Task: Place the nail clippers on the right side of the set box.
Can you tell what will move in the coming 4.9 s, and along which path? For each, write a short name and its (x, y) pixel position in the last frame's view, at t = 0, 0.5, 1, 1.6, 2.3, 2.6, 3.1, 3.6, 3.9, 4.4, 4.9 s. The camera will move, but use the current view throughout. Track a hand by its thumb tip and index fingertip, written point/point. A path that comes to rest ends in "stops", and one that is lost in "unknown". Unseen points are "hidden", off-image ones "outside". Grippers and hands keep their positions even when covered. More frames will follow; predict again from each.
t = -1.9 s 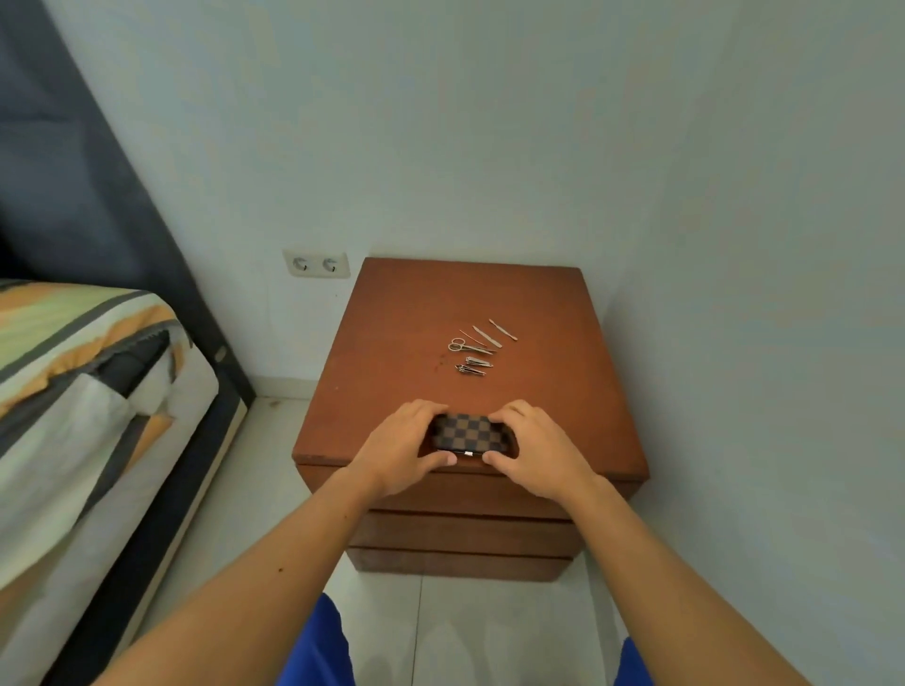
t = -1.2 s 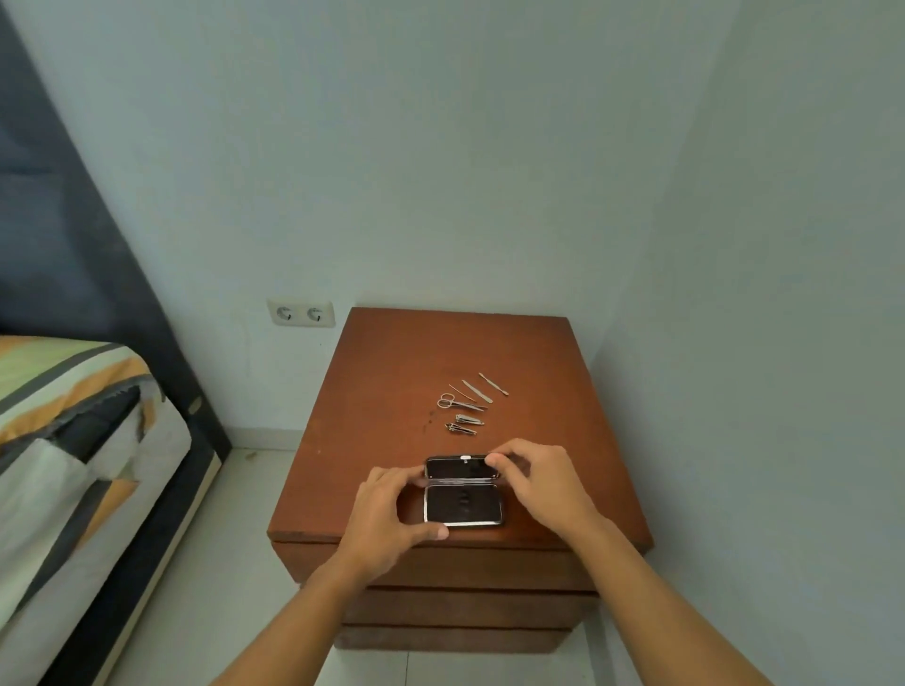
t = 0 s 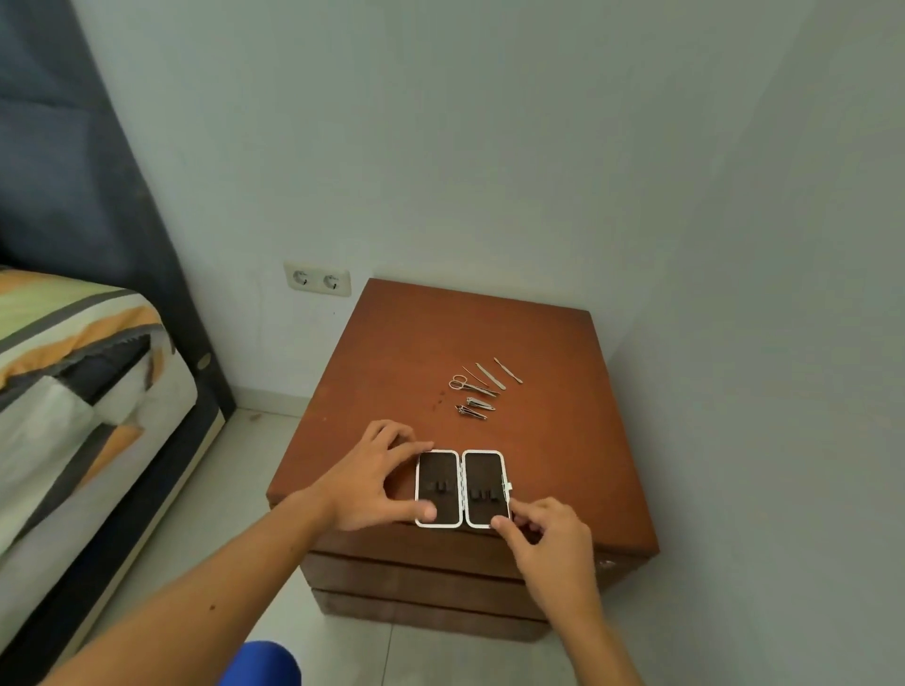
silver nail clipper: (471, 413) (471, 413) (468, 412) (479, 443) (475, 487) (475, 495) stops
silver slanted nail clipper: (481, 403) (481, 403) (481, 403) (481, 403) (481, 403) (481, 403) (479, 403) (477, 415) (490, 461) (494, 485) (496, 498)
left hand: (437, 501)/(433, 440) (434, 521)/(428, 436) stops
right hand: (495, 521)/(500, 506) (495, 522)/(502, 511) (460, 414)/(458, 401) (467, 430)/(475, 418) (466, 507)/(469, 470) (468, 515)/(468, 475) (470, 401)/(472, 389) (467, 430)/(474, 412) (476, 461)/(485, 446) (478, 485)/(489, 469) (489, 518)/(490, 484)

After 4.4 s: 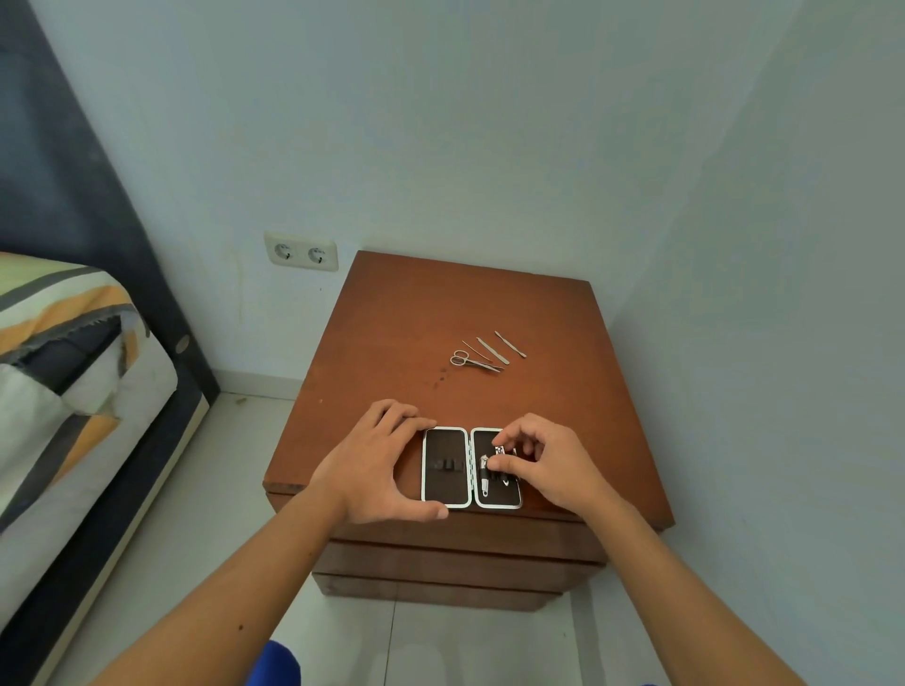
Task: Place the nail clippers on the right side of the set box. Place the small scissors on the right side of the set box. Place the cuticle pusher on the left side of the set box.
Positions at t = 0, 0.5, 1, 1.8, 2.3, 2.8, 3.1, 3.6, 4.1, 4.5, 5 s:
small silver scissors: (470, 361) (470, 361) (470, 361) (465, 356) (487, 342) (498, 402) (493, 426) (491, 452) (494, 465) (486, 464) (486, 464)
right hand: (487, 464)/(498, 447) (501, 499)/(500, 463) (494, 468)/(500, 438) (473, 364)/(474, 363) (485, 356)/(488, 354) (496, 414)/(499, 376) (491, 432)/(495, 404) (491, 455)/(490, 425) (491, 493)/(491, 444) (496, 409)/(497, 400) (488, 380)/(487, 378)

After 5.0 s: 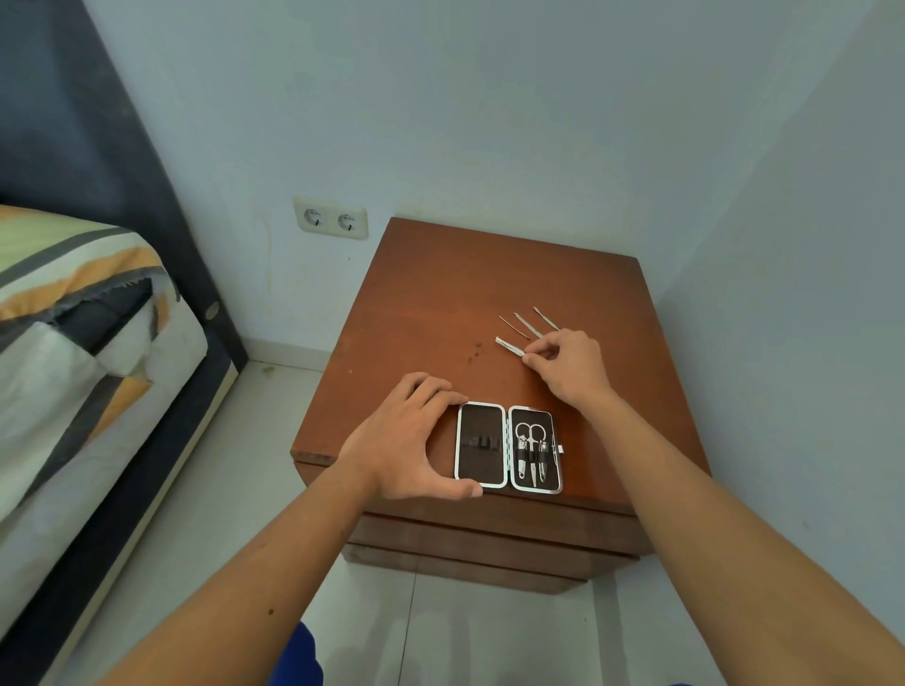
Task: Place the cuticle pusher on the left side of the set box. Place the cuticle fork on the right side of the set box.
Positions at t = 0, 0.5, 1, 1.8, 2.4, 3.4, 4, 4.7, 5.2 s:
silver tweezers: (516, 351) (517, 365) (493, 401) (489, 423) (486, 439) (482, 447) stops
flat metal nail file: (529, 325) (529, 325) (529, 325) (529, 325) (529, 325) (529, 325) (525, 325) (532, 342) (539, 343)
right hand: (525, 358)/(525, 356) (511, 381)/(507, 332) (488, 411)/(486, 372) (485, 429)/(487, 386) (480, 467)/(481, 400) (530, 338)/(527, 335) (541, 331)/(540, 340) (559, 356)/(567, 344) (540, 350)/(534, 349)

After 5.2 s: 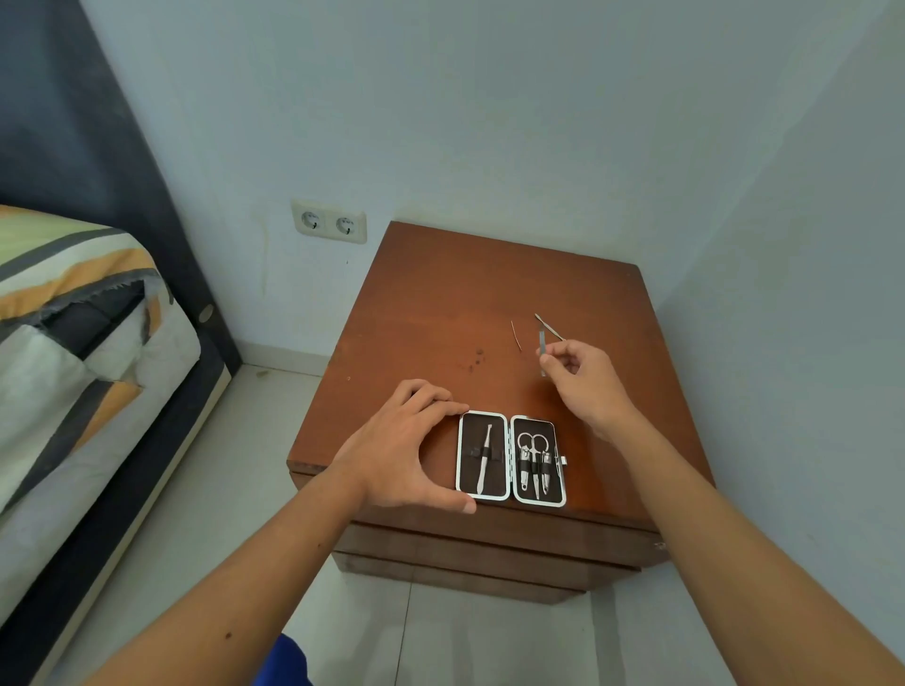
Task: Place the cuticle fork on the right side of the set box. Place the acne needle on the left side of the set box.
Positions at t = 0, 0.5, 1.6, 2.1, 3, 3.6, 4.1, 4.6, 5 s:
flat metal nail file: (543, 352) (511, 402) (499, 453) (499, 463) stops
thin metal acne needle: (516, 337) (516, 337) (516, 337) (516, 337) (505, 334) (500, 413) (488, 427) (470, 430) (474, 430)
right hand: (543, 358)/(537, 357) (509, 417)/(510, 376) (493, 468)/(495, 419) (521, 393)/(520, 376) (519, 343)/(514, 353) (515, 391)/(506, 401) (496, 399)/(484, 409) (479, 409)/(472, 404) (494, 402)/(480, 413)

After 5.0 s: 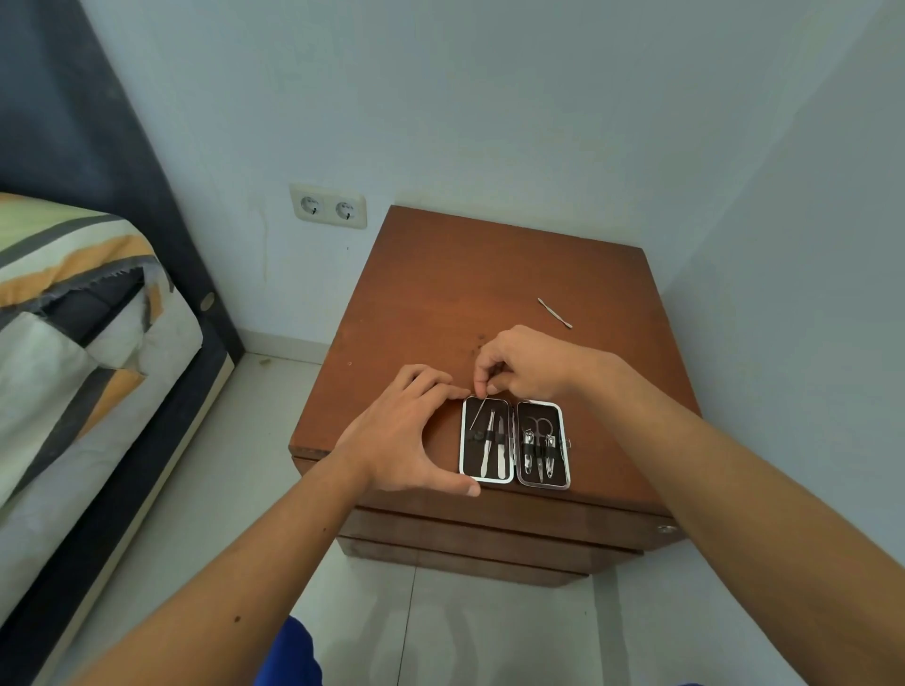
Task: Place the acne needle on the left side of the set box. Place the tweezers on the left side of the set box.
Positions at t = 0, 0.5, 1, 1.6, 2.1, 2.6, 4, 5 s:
thin metal acne needle: (477, 414) (483, 414) (481, 418) (481, 420) (480, 421) (481, 428) (482, 441) (482, 441)
slim metal cuticle pusher: (554, 313) (554, 313) (554, 313) (554, 313) (554, 313) (554, 313) (554, 310) (522, 334)
right hand: (496, 386)/(482, 397) (499, 384)/(486, 395) (494, 387)/(482, 400) (487, 402)/(472, 395) (475, 442)/(481, 387) (477, 449)/(483, 407) (561, 328)/(558, 323) (536, 353)/(516, 338)

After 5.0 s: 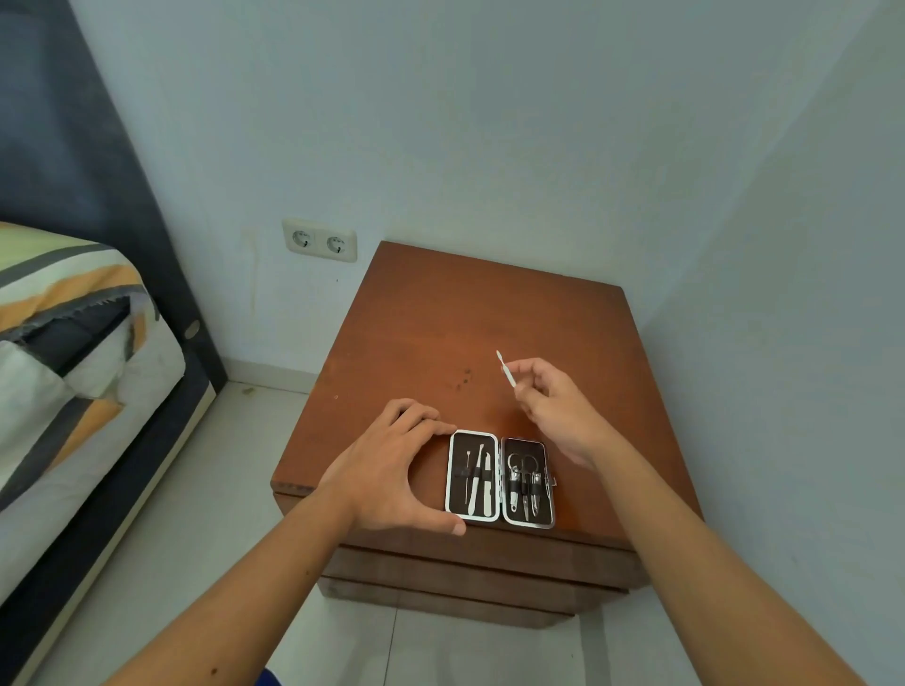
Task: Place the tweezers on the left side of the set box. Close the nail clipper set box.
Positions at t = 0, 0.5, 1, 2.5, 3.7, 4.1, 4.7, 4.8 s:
checkered manicure set case: (499, 480) (501, 478) (501, 479) (499, 478) (497, 475) (500, 478) (497, 460) (494, 456)
slim metal cuticle pusher: (506, 371) (486, 397) (473, 449) (468, 443) (464, 479) (489, 500) stops
right hand: (520, 388)/(501, 374) (503, 397)/(488, 401) (485, 419)/(474, 439) (460, 443)/(466, 417) (457, 504)/(456, 444) (552, 470)/(547, 461) (531, 418)/(515, 406) (522, 410)/(506, 399)

